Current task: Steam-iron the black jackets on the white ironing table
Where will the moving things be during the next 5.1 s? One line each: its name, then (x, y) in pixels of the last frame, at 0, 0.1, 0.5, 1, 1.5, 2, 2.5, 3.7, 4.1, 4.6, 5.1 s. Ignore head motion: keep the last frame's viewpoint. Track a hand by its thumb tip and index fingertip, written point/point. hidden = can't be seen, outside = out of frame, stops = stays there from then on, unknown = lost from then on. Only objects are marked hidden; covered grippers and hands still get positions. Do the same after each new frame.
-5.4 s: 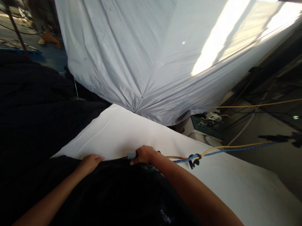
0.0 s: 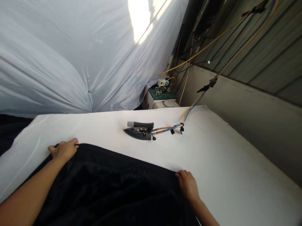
steam iron with gray handle: (140, 131) (140, 131) (140, 131) (140, 131) (140, 133) (145, 164) (168, 175) (117, 154) (100, 147) (91, 149) (87, 148)
black zip jacket: (111, 188) (112, 187) (99, 188) (83, 203) (83, 203) (83, 203) (83, 203) (83, 203) (92, 190) stops
right hand: (178, 173)/(177, 175) (177, 171)/(177, 173) (176, 168)/(176, 171) (171, 157)/(172, 153) (126, 130)/(133, 129) (127, 170)/(135, 163) (159, 184)/(158, 177) (90, 158)/(103, 151) (68, 152)/(84, 145) (57, 161)/(73, 151) (49, 159)/(66, 150)

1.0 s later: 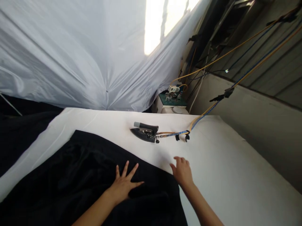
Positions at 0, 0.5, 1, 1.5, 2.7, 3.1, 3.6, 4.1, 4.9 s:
steam iron with gray handle: (145, 132) (144, 134) (145, 163) (166, 178) (121, 149) (108, 141) (101, 141) (97, 140) (95, 139)
left hand: (128, 198)/(143, 182) (127, 200)/(140, 181) (121, 201)/(133, 183) unknown
right hand: (171, 161)/(173, 157) (132, 128)/(138, 128) (128, 164)/(135, 160) (155, 183)/(155, 176) (99, 148)/(110, 144) (83, 139)/(96, 137) (75, 145)/(87, 139) (70, 142)/(82, 138) (68, 142)/(80, 137)

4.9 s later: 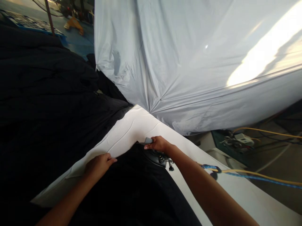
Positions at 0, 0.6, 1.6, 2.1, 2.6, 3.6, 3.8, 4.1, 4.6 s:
steam iron with gray handle: (156, 153) (151, 154) (200, 207) (189, 196) outside outside (197, 213) outside outside
black zip jacket: (132, 191) (130, 194) (133, 199) (132, 197) (133, 200) (138, 209) stops
left hand: (115, 158)/(110, 164) (116, 158)/(112, 164) (145, 138)/(143, 138) (142, 133)/(139, 132) unknown
right hand: (145, 148)/(150, 146) (138, 154)/(145, 148) (191, 196)/(192, 194) (181, 188)/(182, 183) outside (199, 223)/(200, 213) (193, 210)/(192, 201) outside outside

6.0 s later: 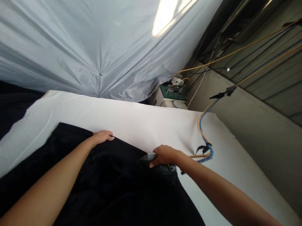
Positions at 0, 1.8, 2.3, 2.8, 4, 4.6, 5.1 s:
steam iron with gray handle: (159, 163) (188, 152) stops
black zip jacket: (99, 182) hidden (90, 187) (85, 189) (130, 185) (152, 178) (162, 180)

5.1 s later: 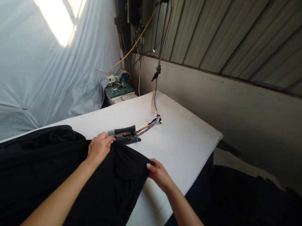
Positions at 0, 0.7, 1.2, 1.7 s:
black zip jacket: (71, 179) (64, 186) (64, 187) (46, 195)
left hand: (112, 140)/(115, 140) (136, 201)/(139, 182) (135, 206)/(139, 184) (124, 187)/(124, 187)
right hand: (148, 163)/(149, 165) (149, 160)/(148, 162) (148, 162)/(149, 164) (129, 217)/(121, 220)

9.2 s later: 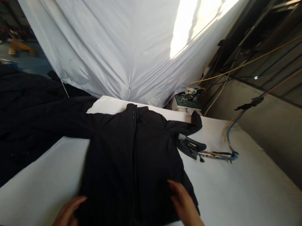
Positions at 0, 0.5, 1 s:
right hand: (176, 203)/(168, 183) (188, 201)/(187, 180) (176, 188)/(172, 176)

